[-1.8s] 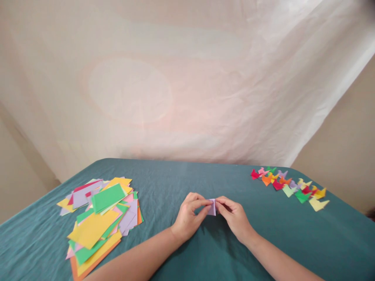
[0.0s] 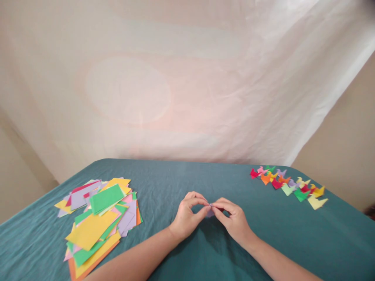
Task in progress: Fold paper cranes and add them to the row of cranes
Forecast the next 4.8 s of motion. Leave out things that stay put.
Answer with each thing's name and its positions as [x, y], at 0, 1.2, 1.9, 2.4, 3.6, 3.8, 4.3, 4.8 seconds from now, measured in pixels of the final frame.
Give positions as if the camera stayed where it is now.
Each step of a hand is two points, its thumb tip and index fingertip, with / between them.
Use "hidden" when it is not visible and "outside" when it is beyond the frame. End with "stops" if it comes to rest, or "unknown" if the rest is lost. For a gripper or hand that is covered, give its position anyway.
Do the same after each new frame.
left hand: [209, 207]/[210, 208] [210, 209]/[210, 212] [212, 213]/[211, 219] [212, 213]/[212, 221] [206, 207]/[207, 210] [206, 211]/[208, 200] [209, 214]/[215, 211] [209, 229]/[215, 217]
right hand: [214, 208]/[208, 208] [213, 207]/[211, 211] [211, 205]/[210, 210] [215, 198]/[213, 202] [214, 202]/[215, 209] [214, 200]/[213, 207] [212, 202]/[213, 203] [213, 202]/[213, 201]

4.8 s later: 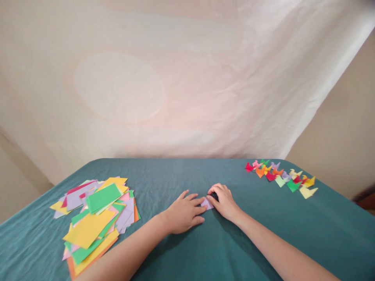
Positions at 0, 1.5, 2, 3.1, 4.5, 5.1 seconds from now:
left hand: [205, 221]/[211, 210] [203, 218]/[209, 212] [204, 220]/[209, 211] [200, 210]/[208, 207] stops
right hand: [209, 196]/[209, 195] [213, 203]/[206, 200] [211, 204]/[206, 198] [212, 207]/[210, 196] [209, 195]/[208, 193] [213, 203]/[212, 194]

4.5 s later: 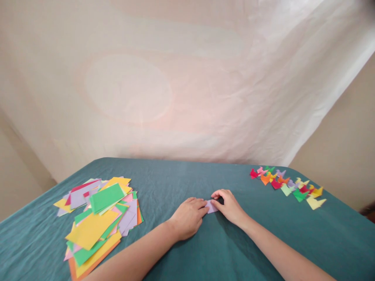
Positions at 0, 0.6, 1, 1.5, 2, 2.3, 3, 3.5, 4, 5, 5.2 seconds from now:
right hand: [213, 201]/[213, 198] [218, 208]/[217, 199] [218, 208]/[213, 202] [217, 211]/[209, 204] [215, 219]/[210, 204] [215, 218]/[211, 203] [224, 220]/[216, 211] [226, 212]/[217, 212] [229, 214]/[217, 213] stops

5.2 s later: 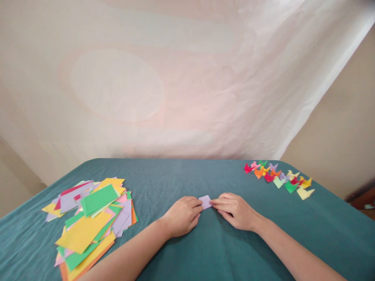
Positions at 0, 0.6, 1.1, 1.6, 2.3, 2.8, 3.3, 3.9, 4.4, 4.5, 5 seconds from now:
right hand: [221, 210]/[211, 209] [214, 206]/[209, 208] [211, 202]/[210, 201] [208, 202]/[209, 205] stops

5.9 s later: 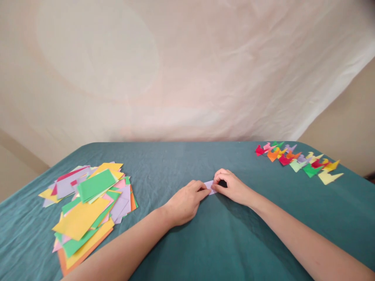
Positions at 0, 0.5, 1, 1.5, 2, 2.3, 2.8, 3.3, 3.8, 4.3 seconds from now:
right hand: [213, 186]/[216, 187] [213, 186]/[215, 187] [213, 186]/[216, 182] [216, 184]/[219, 173] [217, 182]/[220, 174] [218, 181]/[219, 176] [216, 185]/[217, 186] [216, 184]/[216, 186] [216, 183]/[216, 187] [216, 184]/[215, 181]

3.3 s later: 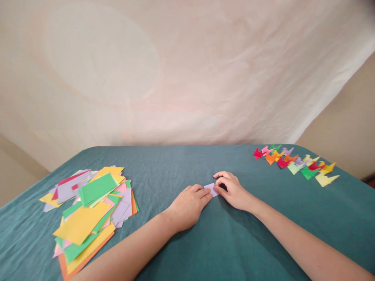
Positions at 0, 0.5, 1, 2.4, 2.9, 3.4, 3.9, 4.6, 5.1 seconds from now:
left hand: [205, 205]/[216, 197] [204, 205]/[216, 197] [205, 205]/[216, 196] [206, 205]/[213, 203] [200, 199]/[212, 191] [203, 200]/[212, 190] [205, 198]/[209, 198] stops
right hand: [216, 187]/[216, 189] [216, 186]/[217, 190] [216, 187]/[215, 184] [217, 184]/[217, 184] [212, 191]/[217, 187] [213, 189]/[217, 187] [212, 190]/[213, 193] [215, 195]/[215, 191] [215, 194]/[217, 192]

